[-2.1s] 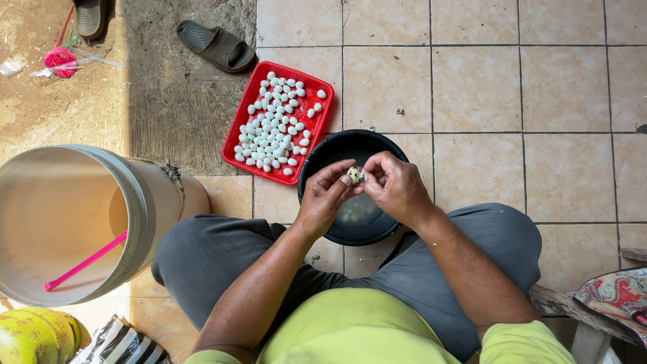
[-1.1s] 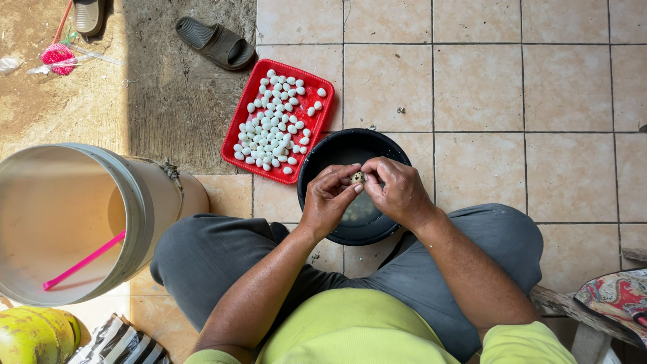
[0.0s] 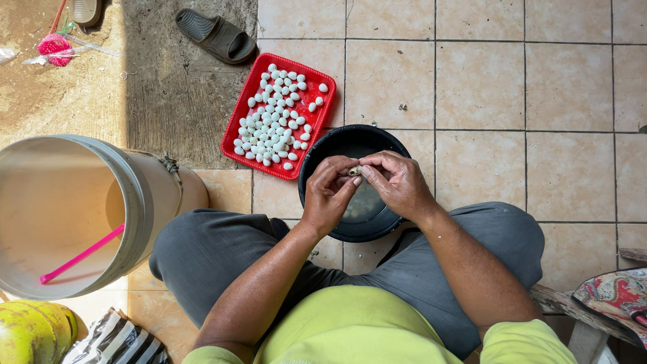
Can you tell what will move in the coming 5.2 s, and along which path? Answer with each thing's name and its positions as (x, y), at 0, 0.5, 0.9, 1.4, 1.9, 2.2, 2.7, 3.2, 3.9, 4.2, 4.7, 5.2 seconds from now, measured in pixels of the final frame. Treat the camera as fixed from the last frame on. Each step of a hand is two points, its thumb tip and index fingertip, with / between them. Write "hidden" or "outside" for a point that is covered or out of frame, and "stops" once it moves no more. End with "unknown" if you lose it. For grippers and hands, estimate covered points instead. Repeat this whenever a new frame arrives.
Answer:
left hand: (359, 180)/(357, 164) (354, 182)/(360, 171) (349, 173)/(352, 156) (342, 166)/(349, 152) (343, 171)/(348, 161) (346, 176)/(347, 164) (342, 170)/(351, 157) (351, 174)/(358, 160) (362, 187)/(360, 173) (356, 179)/(362, 168) (350, 172)/(361, 162) (346, 172)/(348, 159)
right hand: (364, 169)/(361, 162) (364, 170)/(361, 160) (365, 170)/(362, 165) (362, 171)/(361, 161) (364, 170)/(362, 163) (367, 173)/(365, 164) (367, 170)/(366, 163) (383, 162)/(378, 155) (368, 177)/(368, 173) (371, 173)/(370, 169) (376, 159)/(374, 155) (355, 179)/(354, 166)

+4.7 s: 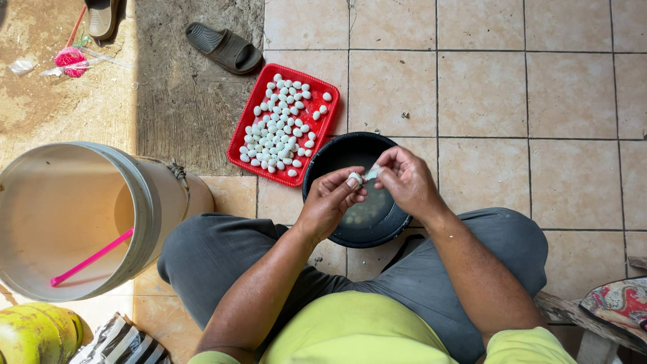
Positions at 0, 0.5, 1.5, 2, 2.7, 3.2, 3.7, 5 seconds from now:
left hand: (354, 179)/(364, 169) (350, 179)/(352, 166) (347, 179)/(353, 165) (363, 188)/(359, 168) (362, 191)/(360, 171) (346, 174)/(356, 159) (359, 183)/(358, 173) (362, 192)/(362, 190)
right hand: (379, 166)/(377, 162) (358, 186)/(358, 173) (368, 177)/(366, 169) (381, 169)/(378, 162) (369, 177)/(366, 172) (385, 162)/(382, 161) (367, 182)/(361, 172) (359, 199)/(359, 195)

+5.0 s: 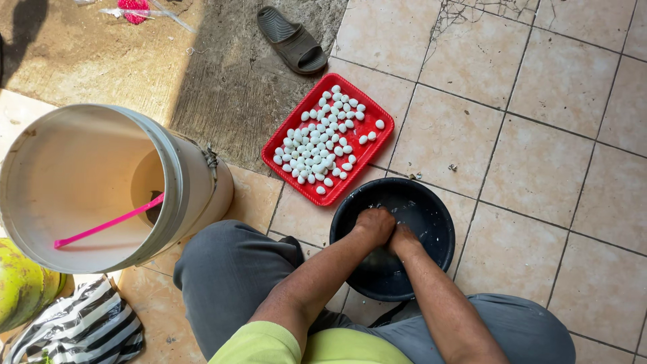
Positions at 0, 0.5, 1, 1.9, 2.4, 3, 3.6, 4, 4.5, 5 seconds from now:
small quail egg: hidden hidden hidden (419, 215) (401, 222) (401, 234) (398, 224) (404, 232) stops
left hand: (388, 227)/(387, 223) (398, 235)/(397, 213) (394, 214)/(402, 207) (415, 218)/(420, 203) (396, 225)/(406, 215) (399, 231)/(406, 220) (393, 226)/(405, 213) (401, 232)/(410, 219) (402, 238)/(412, 224) (403, 239)/(410, 223)
right hand: (382, 232)/(382, 227) (406, 243)/(397, 235) (389, 254)/(384, 245) (423, 224)/(425, 210) (408, 227)/(403, 219) (410, 237)/(416, 233) (433, 228)/(426, 220) (416, 239)/(418, 231) (431, 231)/(433, 226) (417, 242)/(417, 231)

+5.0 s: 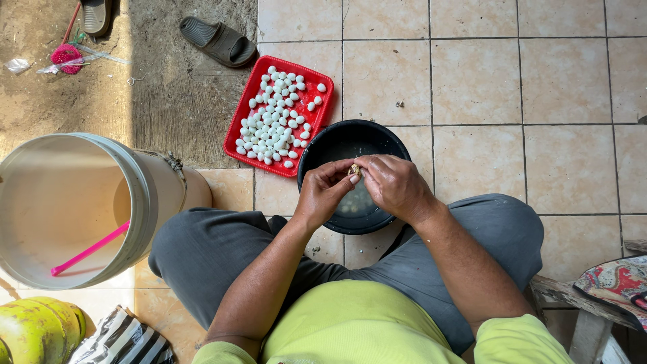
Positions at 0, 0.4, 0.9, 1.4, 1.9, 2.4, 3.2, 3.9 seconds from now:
left hand: (357, 177)/(359, 162) (359, 181)/(362, 166) (353, 175)/(353, 157) (355, 180)/(358, 166) (347, 169)/(350, 152) (356, 169)/(356, 155) (349, 168)/(350, 152) (357, 179)/(360, 168)

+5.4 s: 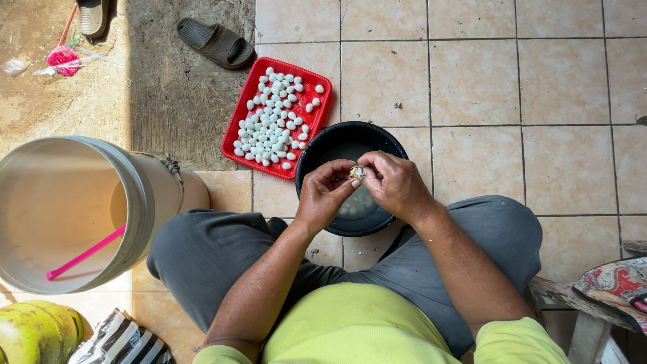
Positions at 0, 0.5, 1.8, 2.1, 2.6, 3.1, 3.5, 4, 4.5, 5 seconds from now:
left hand: (358, 182)/(357, 166) (347, 173)/(352, 159) (347, 177)/(352, 162) (354, 179)/(359, 166) (356, 182)/(359, 169) (351, 176)/(357, 163) (343, 169)/(349, 159) (354, 178)/(358, 170) (351, 174)/(359, 160) (346, 171)/(345, 158)
right hand: (365, 169)/(363, 161) (375, 163)/(368, 155) (376, 159)/(374, 155) (366, 173)/(366, 168) (368, 168)/(366, 164) (370, 164)/(369, 158) (385, 152)/(376, 148) (362, 170)/(359, 163) (372, 157)/(370, 150) (355, 169)/(357, 159)

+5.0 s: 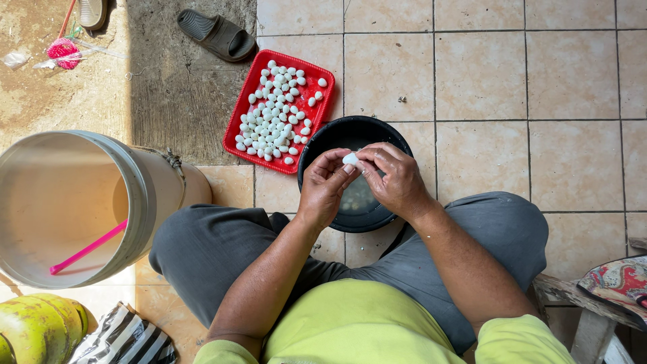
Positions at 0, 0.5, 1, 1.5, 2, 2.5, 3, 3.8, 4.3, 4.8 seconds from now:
left hand: (349, 166)/(348, 153) (356, 171)/(353, 159) (332, 155)/(342, 140) (279, 131)/(284, 133) (299, 79)/(297, 74) (352, 171)/(351, 171) (362, 161)/(358, 154) (372, 160)/(374, 153) (378, 163)/(379, 157) (373, 153)/(375, 146)
right hand: (359, 165)/(360, 154) (367, 161)/(363, 151) (389, 144)/(383, 140) (362, 193)/(361, 188) (355, 180)/(353, 176) (359, 194)/(360, 186) (353, 162)/(347, 147) (342, 174)/(339, 160) (312, 193)/(304, 179) (320, 195)/(314, 183)

